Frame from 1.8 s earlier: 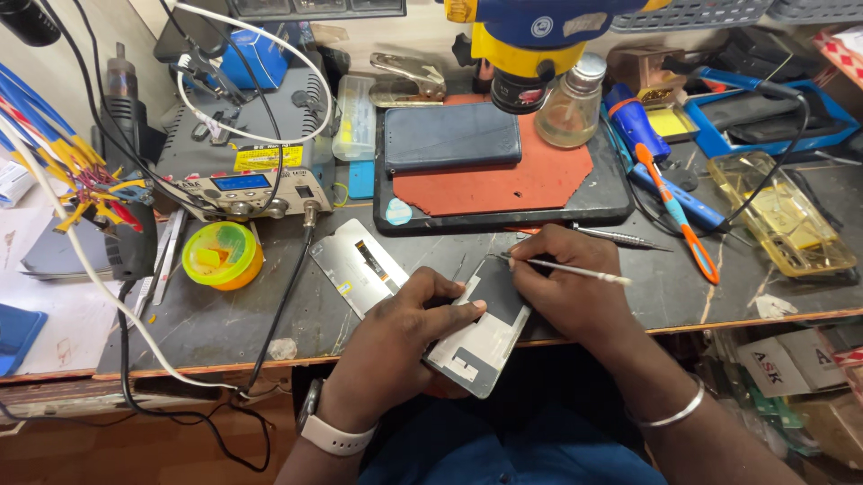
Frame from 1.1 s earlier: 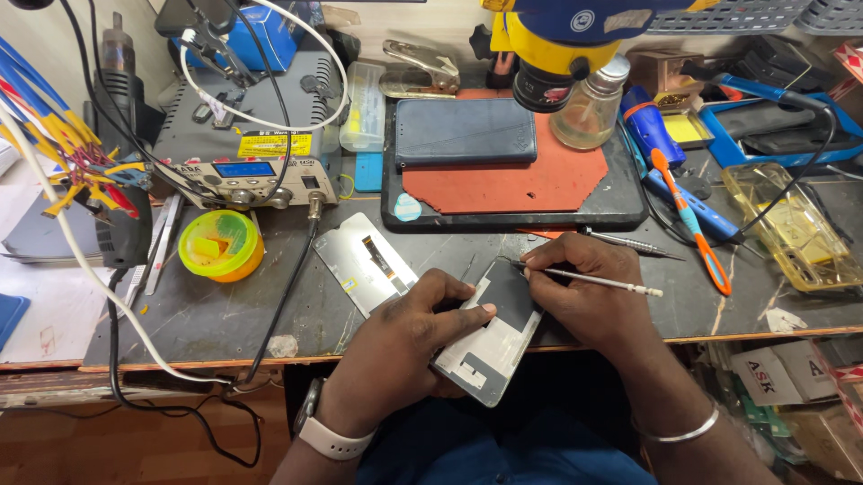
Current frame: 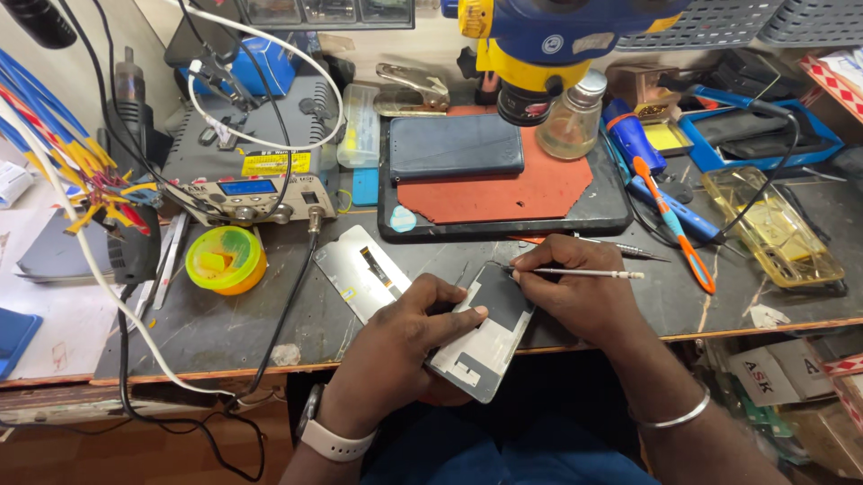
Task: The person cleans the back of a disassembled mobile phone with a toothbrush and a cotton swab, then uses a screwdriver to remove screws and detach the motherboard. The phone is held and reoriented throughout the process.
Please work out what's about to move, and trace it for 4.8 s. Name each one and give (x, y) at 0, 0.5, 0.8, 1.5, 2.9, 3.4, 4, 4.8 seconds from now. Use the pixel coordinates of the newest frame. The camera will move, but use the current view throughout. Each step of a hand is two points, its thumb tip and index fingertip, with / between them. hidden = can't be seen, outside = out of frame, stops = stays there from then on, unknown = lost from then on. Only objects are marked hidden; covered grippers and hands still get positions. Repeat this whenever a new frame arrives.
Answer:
thin metal scraper tool: (576, 272) (574, 271) (560, 264) (561, 267) (601, 304) (596, 279) (593, 266) (593, 294)
left hand: (462, 375)/(487, 311) (463, 381)/(488, 315) (456, 379)/(487, 313) (458, 372)/(488, 311) (467, 349)/(465, 325) (465, 356)/(496, 313) (455, 330)/(482, 289) (458, 337)/(486, 298)
right hand: (519, 274)/(521, 263) (516, 272)/(520, 262) (502, 272)/(505, 264) (503, 275)/(503, 264) (538, 295)/(539, 281) (534, 286)/(536, 279) (527, 274)/(531, 266) (534, 288)/(538, 278)

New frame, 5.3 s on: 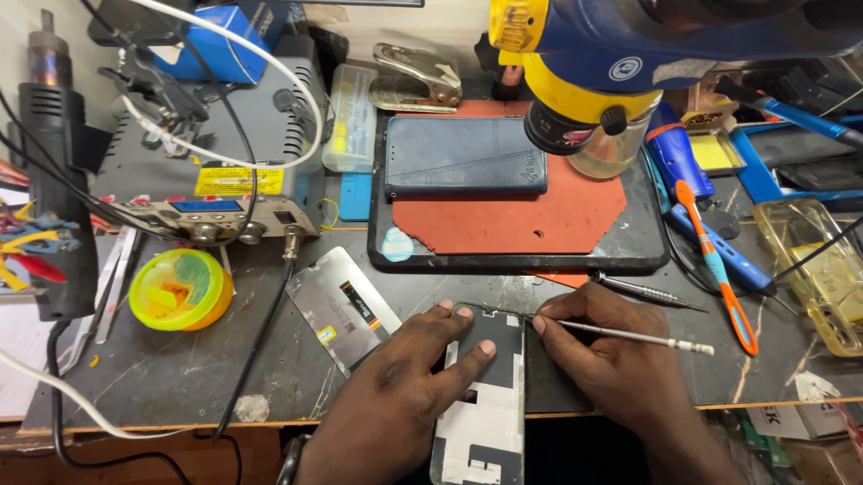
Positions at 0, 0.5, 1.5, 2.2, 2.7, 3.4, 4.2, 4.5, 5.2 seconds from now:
disassembled phone body: (481, 397) (477, 396) (477, 397) (478, 396) (474, 394) (501, 386) (499, 408) stops
thin metal scraper tool: (622, 334) (617, 344) (596, 349) (610, 341) (618, 334) (603, 372) (574, 368) (581, 392) (566, 351)
left hand: (457, 393)/(486, 350) (460, 391)/(486, 343) (437, 379)/(485, 337) (447, 383)/(487, 341) (445, 377)/(476, 340) (455, 382)/(473, 359) (447, 382)/(472, 358) (449, 387)/(480, 363) (446, 380)/(477, 356)
right hand: (542, 327)/(548, 315) (540, 331)/(547, 319) (531, 329)/(538, 319) (530, 331)/(539, 318) (546, 324)/(553, 307) (531, 354)/(537, 338) (517, 350)/(517, 335) (526, 364)/(527, 347) (503, 333)/(511, 322)

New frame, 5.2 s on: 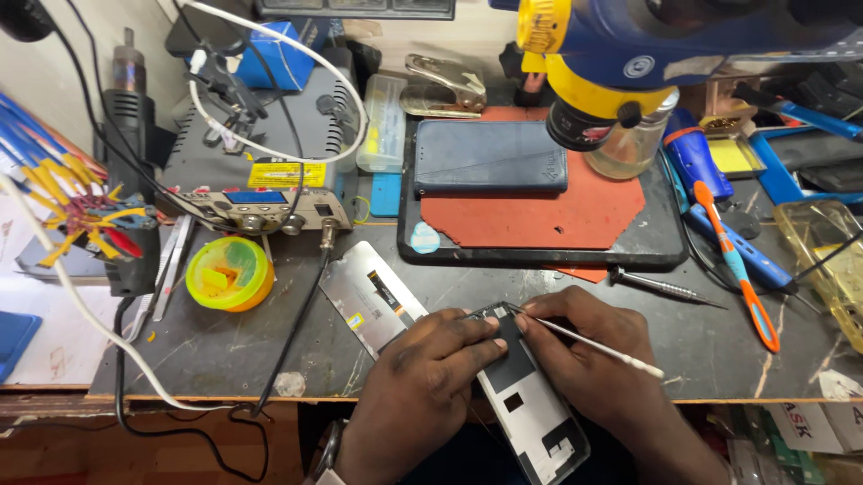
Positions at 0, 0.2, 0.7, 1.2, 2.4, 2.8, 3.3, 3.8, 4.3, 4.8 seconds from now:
thin metal scraper tool: (587, 341) (584, 344) (582, 336) (578, 337) (575, 339) (581, 341) (580, 342) (581, 341) (576, 344) (569, 350)

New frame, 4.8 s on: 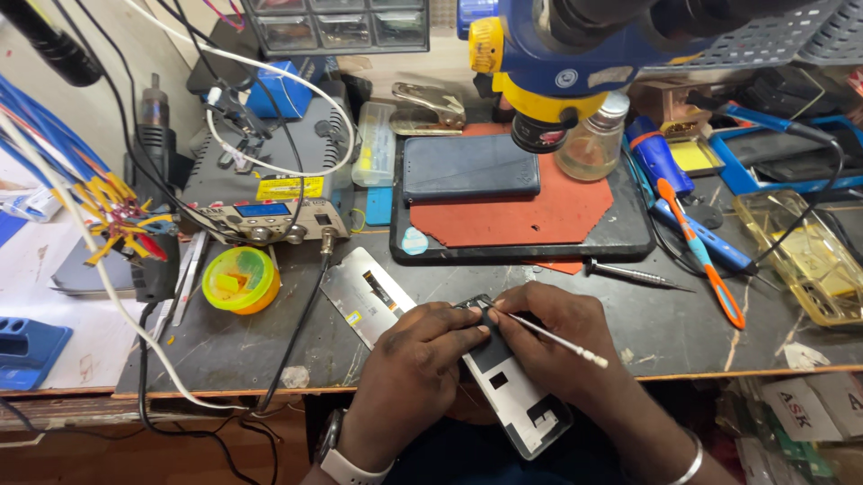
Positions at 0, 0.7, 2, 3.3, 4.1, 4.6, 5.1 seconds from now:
right hand: (498, 312)/(503, 305) (496, 312)/(501, 308) (495, 317)/(501, 312) (494, 315)/(502, 309) (497, 313)/(504, 308) (498, 313)/(504, 307) (514, 314)/(523, 313)

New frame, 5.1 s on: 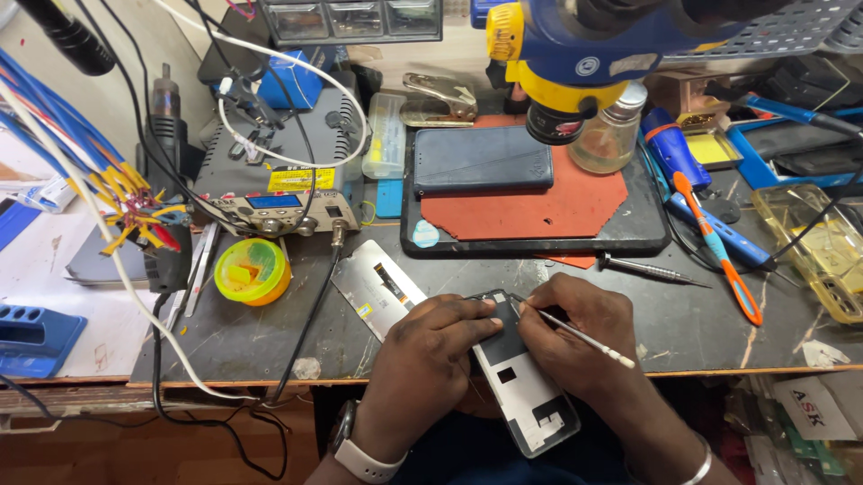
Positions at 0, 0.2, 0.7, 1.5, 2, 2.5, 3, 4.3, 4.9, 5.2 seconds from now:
disassembled phone body: (519, 370) (518, 364) (513, 356) (513, 355) (520, 370) (519, 389) (514, 397) (531, 354) (525, 344) (530, 343)
thin metal scraper tool: (576, 333) (592, 341) (581, 330) (547, 313) (554, 293) (548, 322) (552, 324) (561, 289) stops
orange and blue toothbrush: (716, 247) (716, 247) (716, 247) (716, 247) (716, 247) (716, 247) (716, 247) (716, 245) (549, 334) (596, 338)
left hand: (468, 336)/(496, 322) (467, 333)/(493, 319) (457, 340)/(488, 309) (462, 332)/(489, 307) (461, 343)/(493, 316) (472, 356)/(499, 333) (473, 364)/(496, 343) (466, 350)/(483, 322) (470, 350)/(485, 325) (473, 343)/(483, 323)
right hand: (526, 308)/(534, 307) (536, 311)/(548, 312) (525, 313)/(526, 298) (499, 297)/(499, 289) (496, 291)/(498, 280) (512, 295)/(502, 285) (494, 314)/(493, 288) (706, 264)/(733, 245) (577, 365)/(540, 318) (609, 370)/(576, 316)

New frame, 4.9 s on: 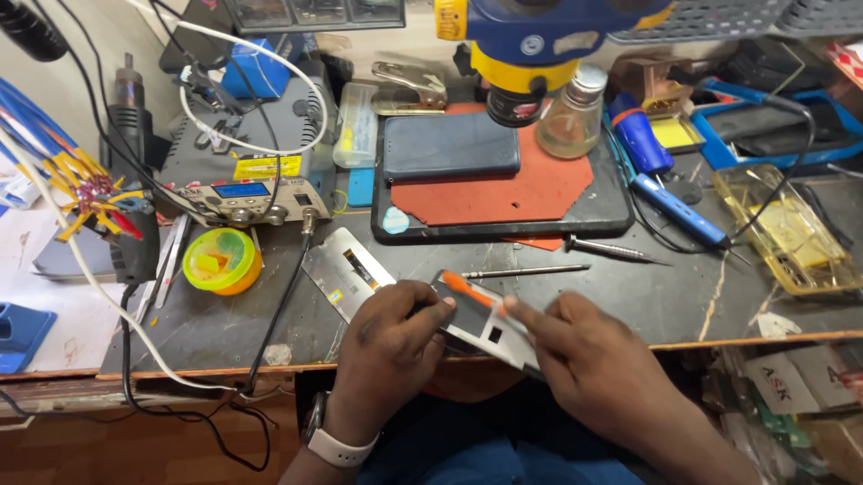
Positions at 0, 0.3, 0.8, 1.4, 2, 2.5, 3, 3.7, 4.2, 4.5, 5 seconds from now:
thin metal scraper tool: (526, 271) (526, 271) (541, 309) (543, 260) (545, 218) (536, 182) stops
orange and blue toothbrush: (515, 315) (560, 318) (574, 254) (577, 276) (549, 233) (499, 289) (532, 311) (635, 348) (625, 342) (633, 349) (628, 342)
right hand: (542, 344)/(507, 300) (573, 347)/(542, 296) (581, 286)/(570, 260) (592, 296)/(589, 255) (586, 247)/(569, 214) (536, 326)/(497, 270) (583, 346)/(523, 293) (686, 385)/(624, 334) (656, 372)/(618, 332) (662, 380)/(615, 327) (658, 378)/(624, 321)

